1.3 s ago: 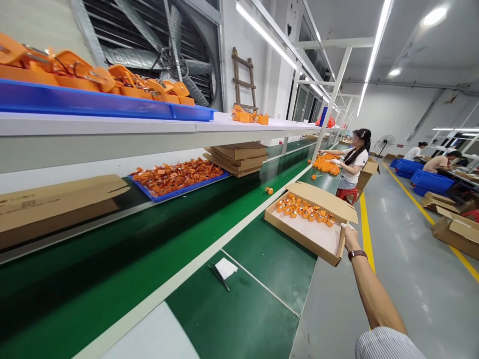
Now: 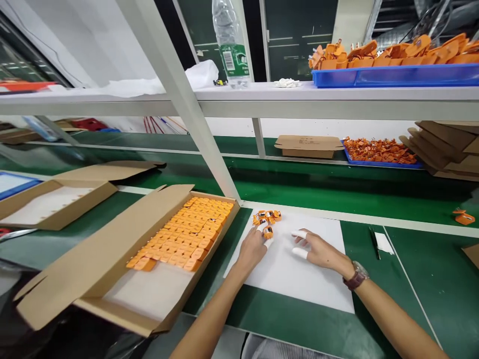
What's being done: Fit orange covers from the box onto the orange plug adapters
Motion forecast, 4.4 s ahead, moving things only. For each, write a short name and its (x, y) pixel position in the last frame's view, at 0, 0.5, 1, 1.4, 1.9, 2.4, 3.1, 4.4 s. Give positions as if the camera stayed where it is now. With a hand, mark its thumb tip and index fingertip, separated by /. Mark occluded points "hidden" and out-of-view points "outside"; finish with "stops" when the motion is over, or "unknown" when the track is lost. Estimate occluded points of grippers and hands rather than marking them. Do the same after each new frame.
orange plug adapter: (268, 232) (297, 237) (302, 242) (302, 242) (303, 241) (302, 244) (302, 245) (296, 247)
left hand: (267, 239)/(267, 238) (300, 244)/(299, 235) (307, 246)/(305, 238) (303, 239)/(301, 236) (301, 242)/(302, 235) (302, 245)/(305, 238) (302, 248)/(304, 238) (294, 242)/(299, 237)
right hand: (297, 252)/(290, 235) (304, 244)/(301, 230) (311, 244)/(307, 232) (310, 248)/(304, 234) (310, 247)/(303, 233) (305, 247)/(301, 239) (306, 238)/(302, 239) (313, 238)/(308, 237)

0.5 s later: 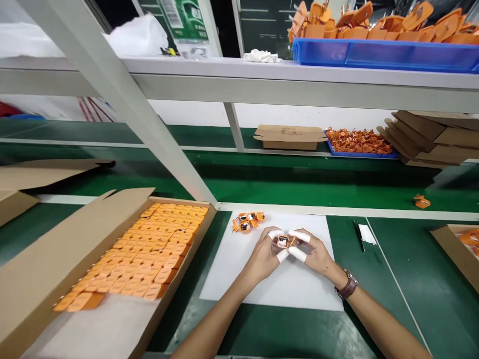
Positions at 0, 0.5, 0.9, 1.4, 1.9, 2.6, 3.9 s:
right hand: (292, 250)/(287, 234) (299, 248)/(294, 235) (298, 252)/(291, 239) (298, 250)/(290, 238) (292, 251)/(288, 241) (293, 241)/(289, 241) (300, 239)/(295, 238)

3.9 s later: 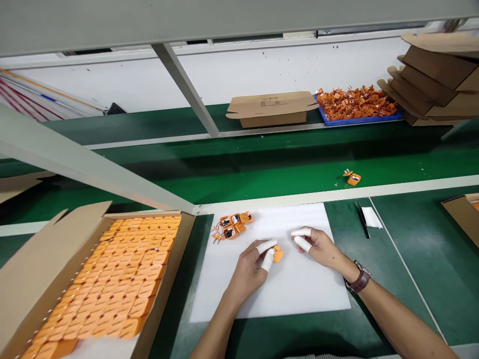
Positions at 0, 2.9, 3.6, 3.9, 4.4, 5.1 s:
orange plug adapter: (353, 178) (288, 193) (256, 287) (277, 284) (273, 260) (276, 258)
right hand: (296, 239)/(290, 237) (291, 192)/(294, 187) (289, 253)/(283, 244) (291, 271)/(281, 260) (293, 259)/(282, 249) (286, 262)/(279, 248)

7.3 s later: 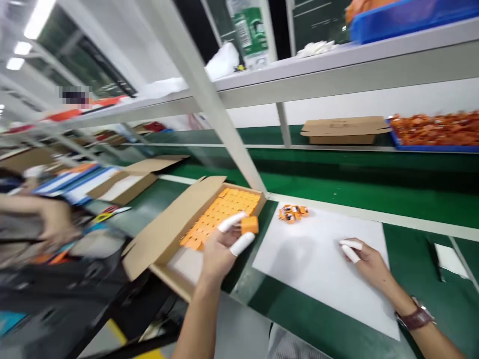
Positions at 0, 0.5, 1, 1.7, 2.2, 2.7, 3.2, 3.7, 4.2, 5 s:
orange plug adapter: (249, 225) (200, 252) (199, 250) hidden hidden hidden hidden hidden hidden hidden
orange plug adapter: outside outside outside outside outside (461, 212) (344, 239) (333, 231) (342, 234) (332, 232)
left hand: (249, 235)/(242, 217) (194, 261)/(198, 248) (188, 249)/(186, 232) (288, 223)/(282, 218) (280, 227)/(286, 214) (278, 226)/(286, 214) (325, 244)/(330, 237) (329, 241)/(328, 231) (334, 246)/(333, 241) (336, 249)/(335, 241)
right hand: (344, 249)/(338, 246) (342, 251)/(340, 245) (342, 250)/(339, 243) (342, 249)/(335, 246) (344, 249)/(337, 241) (453, 215)/(452, 204) (355, 248)/(343, 232) (334, 266)/(332, 245) (342, 258)/(342, 243) (345, 253)/(342, 242)

